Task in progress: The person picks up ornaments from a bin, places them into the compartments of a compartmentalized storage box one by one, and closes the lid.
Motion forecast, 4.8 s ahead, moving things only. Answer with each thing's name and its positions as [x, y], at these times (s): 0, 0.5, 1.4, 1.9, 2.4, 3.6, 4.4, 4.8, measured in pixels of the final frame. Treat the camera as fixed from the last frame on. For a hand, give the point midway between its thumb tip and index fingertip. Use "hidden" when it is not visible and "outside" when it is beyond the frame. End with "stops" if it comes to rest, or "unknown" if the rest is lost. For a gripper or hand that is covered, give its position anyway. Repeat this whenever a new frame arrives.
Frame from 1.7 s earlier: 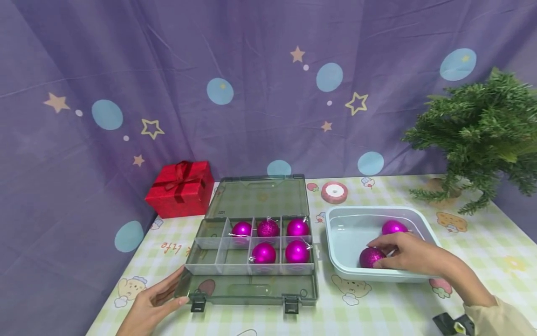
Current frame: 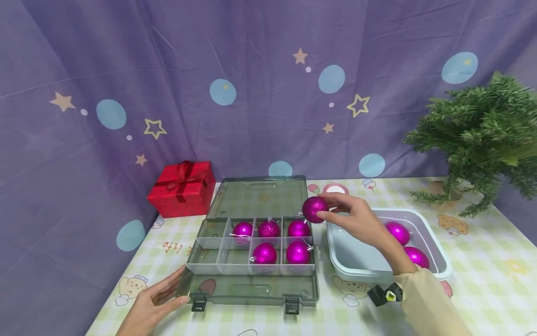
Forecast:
glittery magenta ball ornament: [315, 210] [285, 210] [235, 217] [216, 220] [213, 230] stops
right hand: [313, 207] [280, 207] [227, 212] [210, 217] [213, 216] [331, 199] [373, 217] [381, 224]

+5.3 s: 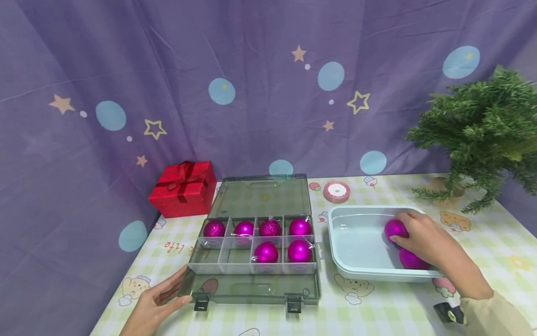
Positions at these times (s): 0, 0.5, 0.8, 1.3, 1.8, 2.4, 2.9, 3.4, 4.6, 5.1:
smooth magenta ball ornament: [396, 231] [391, 228] [383, 223] [367, 215] [337, 215] [283, 224] [253, 235] [240, 243] [239, 253] [239, 253]
right hand: [386, 229] [381, 227] [375, 221] [361, 213] [331, 213] [275, 224] [245, 233] [230, 242] [305, 221] [362, 222]

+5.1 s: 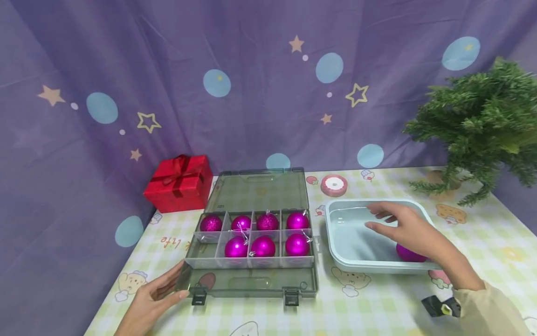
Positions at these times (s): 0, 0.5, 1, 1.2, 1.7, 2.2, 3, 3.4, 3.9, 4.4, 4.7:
smooth magenta ball ornament: [410, 251] [410, 251] [410, 251] [409, 248] [409, 249] [408, 249] [368, 227] [340, 223] [300, 219] [270, 219] [254, 218]
right hand: [360, 216] [387, 225] [391, 235] [394, 239] [397, 240] [397, 252] [363, 224] [333, 219] [295, 216] [264, 216] [246, 215]

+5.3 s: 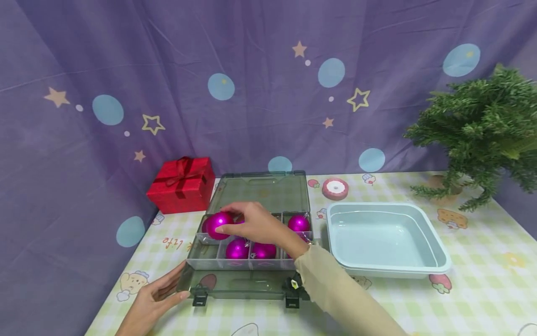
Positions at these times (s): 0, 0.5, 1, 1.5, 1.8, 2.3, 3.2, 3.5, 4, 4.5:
smooth magenta ball ornament: [220, 225] [208, 236] [206, 249] stops
left hand: [182, 274] [182, 273] [182, 274] [177, 262] [179, 234] [182, 197] [195, 196] [194, 196] [192, 193] [189, 189]
right hand: [212, 222] [197, 233] [206, 223] [242, 200] [276, 184] [302, 179] [297, 190] [298, 188] [299, 181] [301, 173]

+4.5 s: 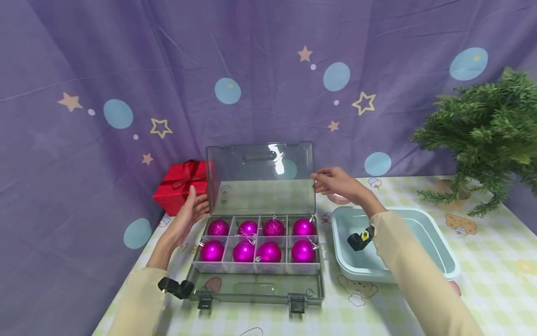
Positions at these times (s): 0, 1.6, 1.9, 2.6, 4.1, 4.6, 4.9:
translucent gray compartment box with hinged lid: [259, 233] [255, 254] stops
left hand: [195, 191] [174, 213] [175, 234] [187, 264] [196, 276] [195, 281] [197, 287]
right hand: [307, 177] [311, 214] [313, 234] [307, 280] [299, 296] stops

